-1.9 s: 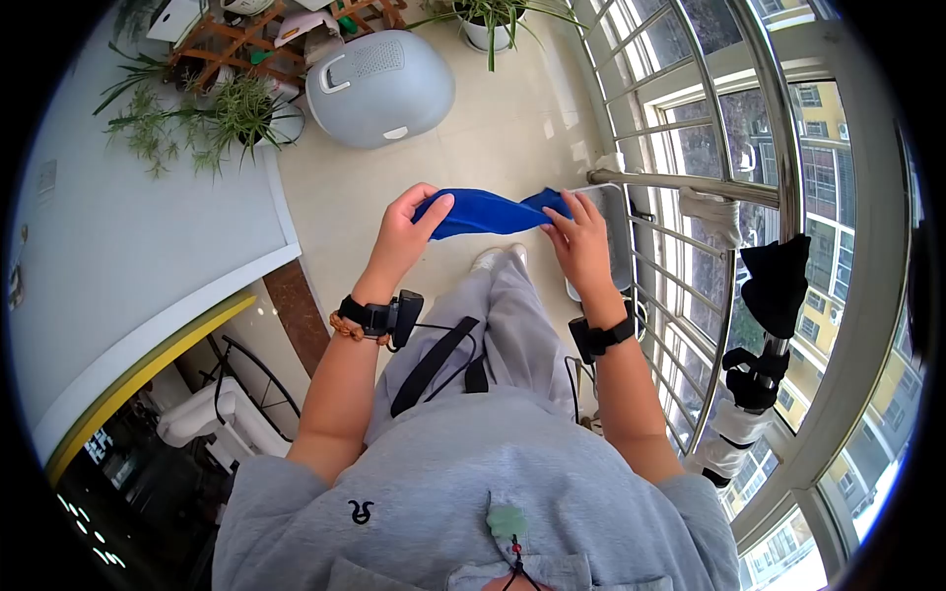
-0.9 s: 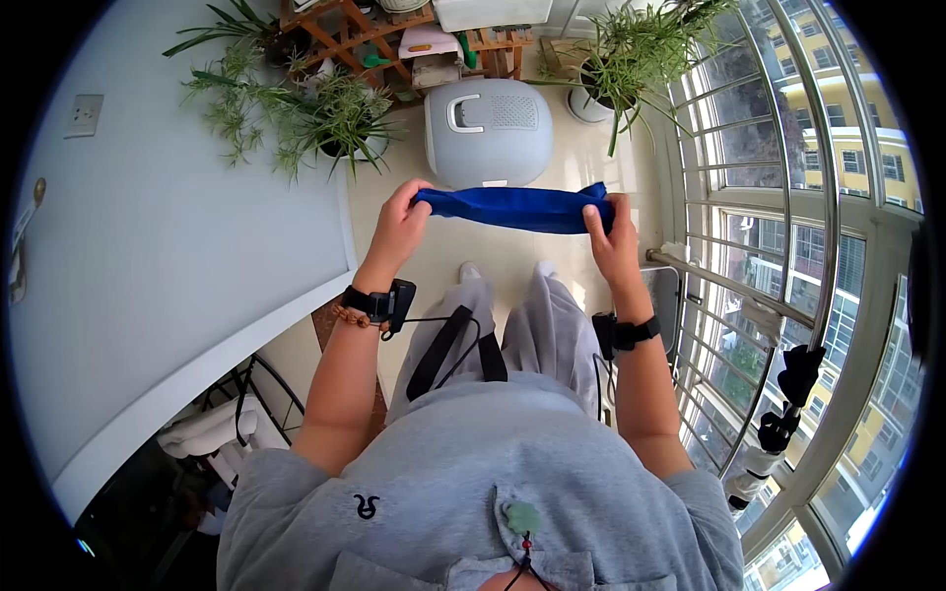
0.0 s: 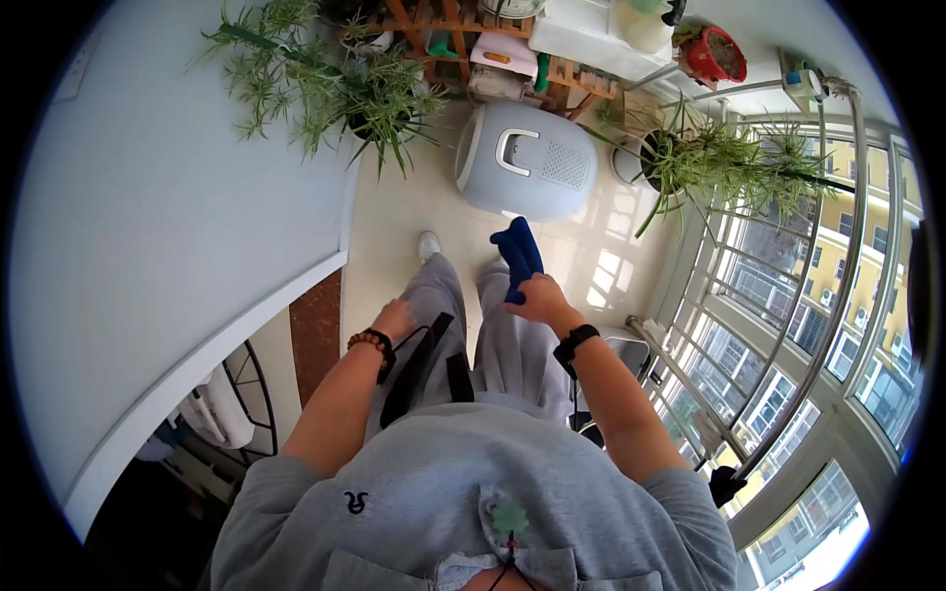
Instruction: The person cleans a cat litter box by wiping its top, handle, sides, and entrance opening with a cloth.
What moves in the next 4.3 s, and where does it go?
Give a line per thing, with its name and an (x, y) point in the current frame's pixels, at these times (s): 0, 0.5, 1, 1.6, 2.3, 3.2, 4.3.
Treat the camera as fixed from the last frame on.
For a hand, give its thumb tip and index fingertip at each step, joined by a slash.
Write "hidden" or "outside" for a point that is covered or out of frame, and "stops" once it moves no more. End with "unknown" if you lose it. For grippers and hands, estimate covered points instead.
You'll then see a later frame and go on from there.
blue cleaning cloth: (519, 254) (518, 333) (491, 325) (503, 229) (488, 181) (490, 182) (510, 178)
left hand: (415, 321)/(410, 310) (368, 344)/(374, 345) (421, 395)/(425, 396) (491, 252)/(506, 229) (476, 189)/(472, 173) (488, 200)/(479, 181) (504, 186)/(503, 167)
right hand: (507, 308)/(518, 296) (506, 341)/(508, 334) (504, 407)/(510, 403) (490, 247)/(493, 246) (498, 155)/(503, 142) (474, 157)/(471, 140) (518, 182)/(525, 173)

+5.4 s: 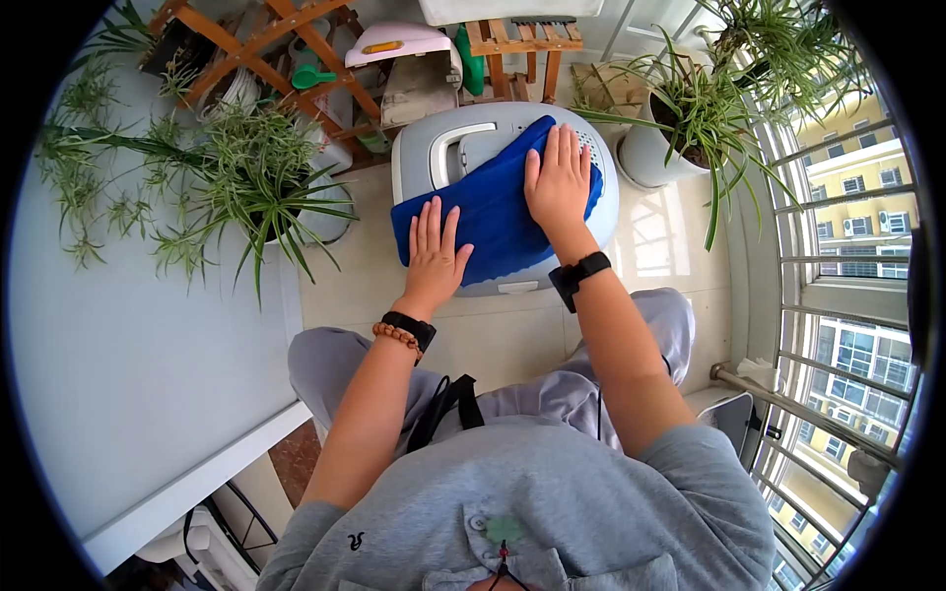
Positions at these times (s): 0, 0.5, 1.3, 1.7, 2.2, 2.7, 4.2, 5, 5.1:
blue cleaning cloth: (495, 210) (507, 212) (508, 237) (484, 228) (476, 233) (471, 242) (503, 235) (534, 230) (532, 228)
left hand: (469, 246)/(452, 208) (487, 242)/(480, 203) (483, 281)/(475, 242) (471, 206)/(461, 168) (451, 219)/(433, 185) (428, 220)/(404, 188) (480, 205)/(475, 171) (481, 209)/(483, 182) (481, 207)/(485, 181)
right hand: (533, 152)/(557, 125) (508, 156)/(510, 126) (540, 223)/(561, 190) (488, 243)/(503, 205) (487, 245)/(500, 206) (485, 244)/(500, 206) (507, 243)/(515, 211) (617, 201)/(624, 184) (610, 200)/(619, 188)

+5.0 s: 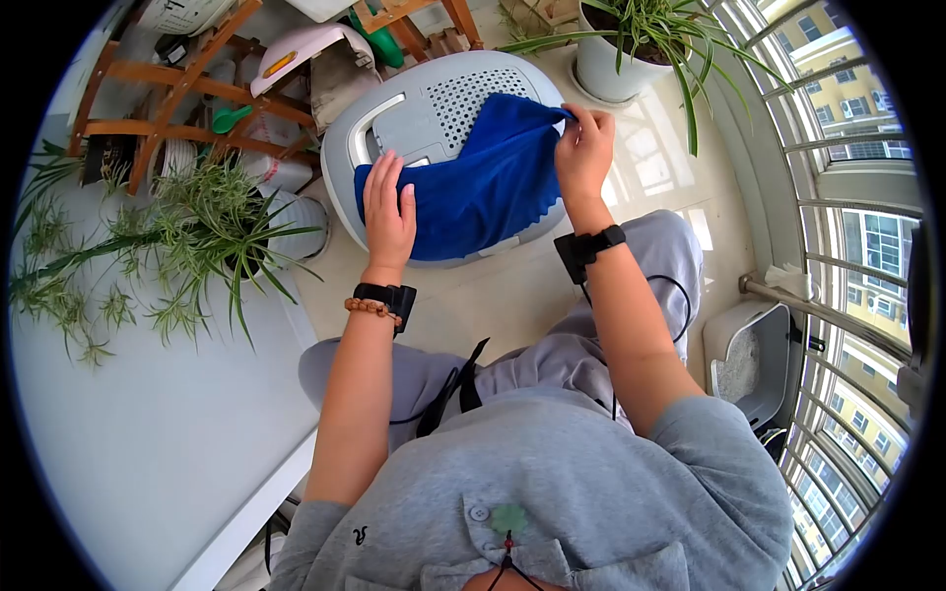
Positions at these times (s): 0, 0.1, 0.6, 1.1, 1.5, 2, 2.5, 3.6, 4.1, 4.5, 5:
blue cleaning cloth: (473, 189) (471, 188) (455, 190) (458, 166) (452, 187) (482, 185) (560, 191) (468, 212) (499, 237) (498, 193) (528, 192)
gray hooded cat litter box: (448, 155) (448, 155) (448, 155) (448, 155) (448, 155) (448, 155) (451, 166) (410, 207) (411, 221) (414, 220) (419, 219)
left hand: (410, 186)/(402, 158) (409, 185)/(403, 157) (406, 185)/(403, 159) (403, 185)/(400, 159) (412, 203)/(384, 176) (385, 180)/(345, 165) (399, 221)/(351, 209) (427, 209)/(391, 176) (430, 233)/(395, 199) (432, 234)/(394, 200) (386, 261)/(324, 268)
right hand: (562, 128)/(563, 107) (555, 129)/(560, 113) (478, 129)/(513, 94) (403, 172)/(383, 137) (485, 114)/(504, 79) (573, 127)/(575, 116) (566, 117)/(565, 112) (420, 186)/(400, 153) (484, 180)/(450, 157) (445, 135)/(422, 118) (489, 132)/(473, 119)

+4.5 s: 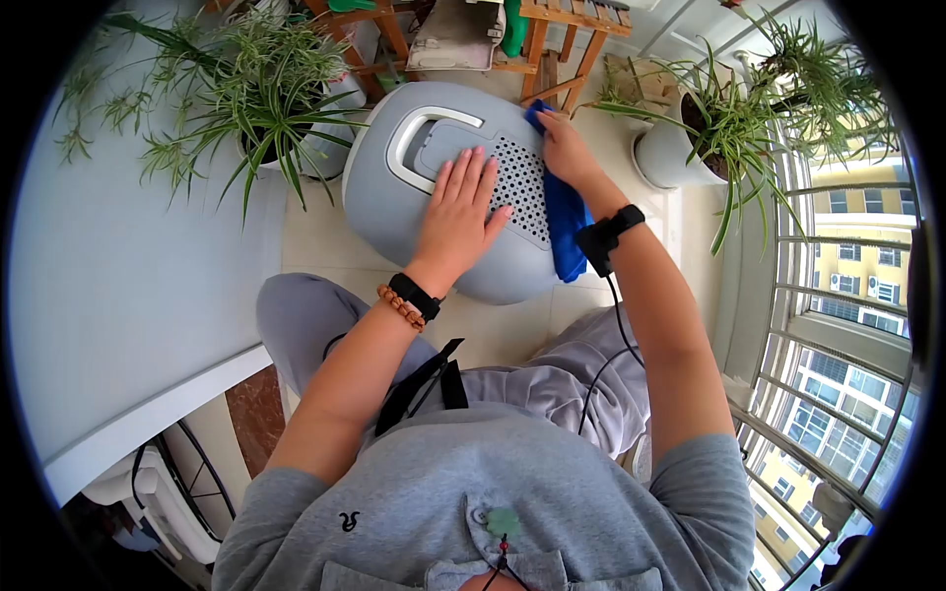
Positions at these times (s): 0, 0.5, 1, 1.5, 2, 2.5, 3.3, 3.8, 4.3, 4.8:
blue cleaning cloth: (562, 207) (577, 220) (552, 208) (500, 133) (477, 99) (530, 140) (516, 143) (457, 135) (490, 154) (461, 153)
gray hooded cat litter box: (466, 192) (464, 194) (462, 209) (463, 210) (467, 206) (470, 210) (468, 211) (449, 212) (435, 213) (421, 210)
left hand: (506, 209)/(492, 160) (442, 211)/(370, 187) (514, 249)/(471, 179) (509, 259)/(470, 181) (511, 259)/(472, 180) (510, 261)/(475, 176) (509, 260)/(475, 176) (464, 223)/(415, 160) (447, 219)/(374, 153) (434, 226)/(419, 195)
right hand: (547, 136)/(534, 111) (573, 155)/(563, 137) (519, 194)/(495, 163) (445, 89)/(438, 74) (438, 119)/(424, 106) (537, 148)/(528, 142) (503, 161)/(489, 137) (467, 135)/(452, 128) (435, 137)/(413, 124) (479, 131)/(459, 118)

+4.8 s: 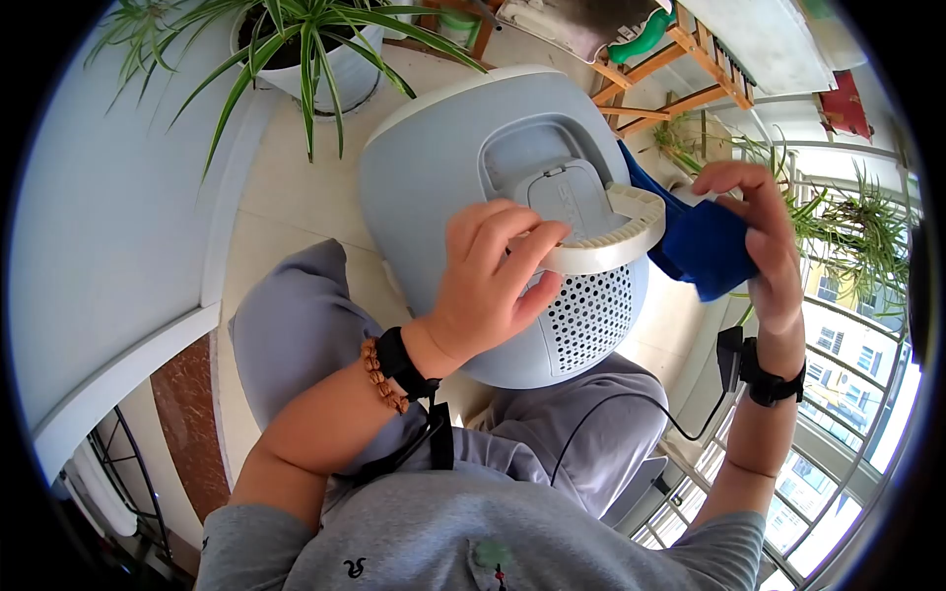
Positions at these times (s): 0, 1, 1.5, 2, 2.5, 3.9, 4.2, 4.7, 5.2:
blue cleaning cloth: (695, 236) (656, 210) (518, 178) (501, 180) (516, 143) (593, 168) (572, 161) (572, 147) (509, 151)
right hand: (739, 232)/(724, 195) (673, 208)/(643, 201) (548, 169)/(511, 164) (532, 180)/(516, 172) (541, 198)/(516, 181) (598, 155)/(571, 142) (585, 139)/(569, 129) (612, 161)/(626, 142) (542, 145)/(528, 117)

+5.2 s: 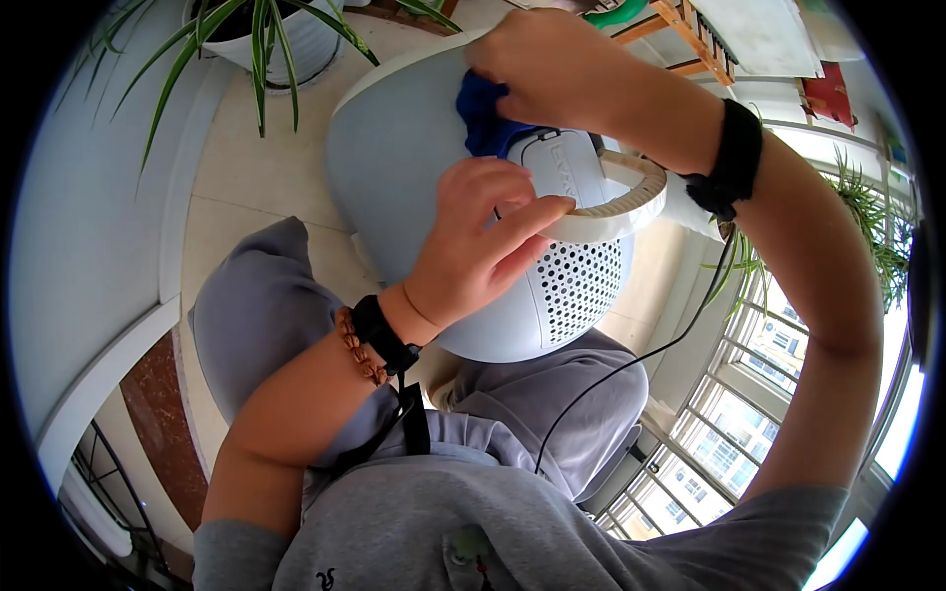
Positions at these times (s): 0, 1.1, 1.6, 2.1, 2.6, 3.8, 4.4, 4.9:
blue cleaning cloth: (488, 115) (502, 119) (491, 116) (490, 116) (494, 116) (705, 133) (606, 120) (602, 119)
gray hooded cat litter box: (479, 195) (449, 174) (456, 172) (468, 170) (467, 171) (482, 174) (475, 175) (460, 173)
right hand: (525, 109)/(510, 79) (514, 105)/(501, 58) (500, 123)/(471, 59) (500, 117)/(464, 61) (490, 122)/(478, 74) (731, 103)/(726, 78) (591, 119)/(589, 78) (580, 114)/(586, 70)

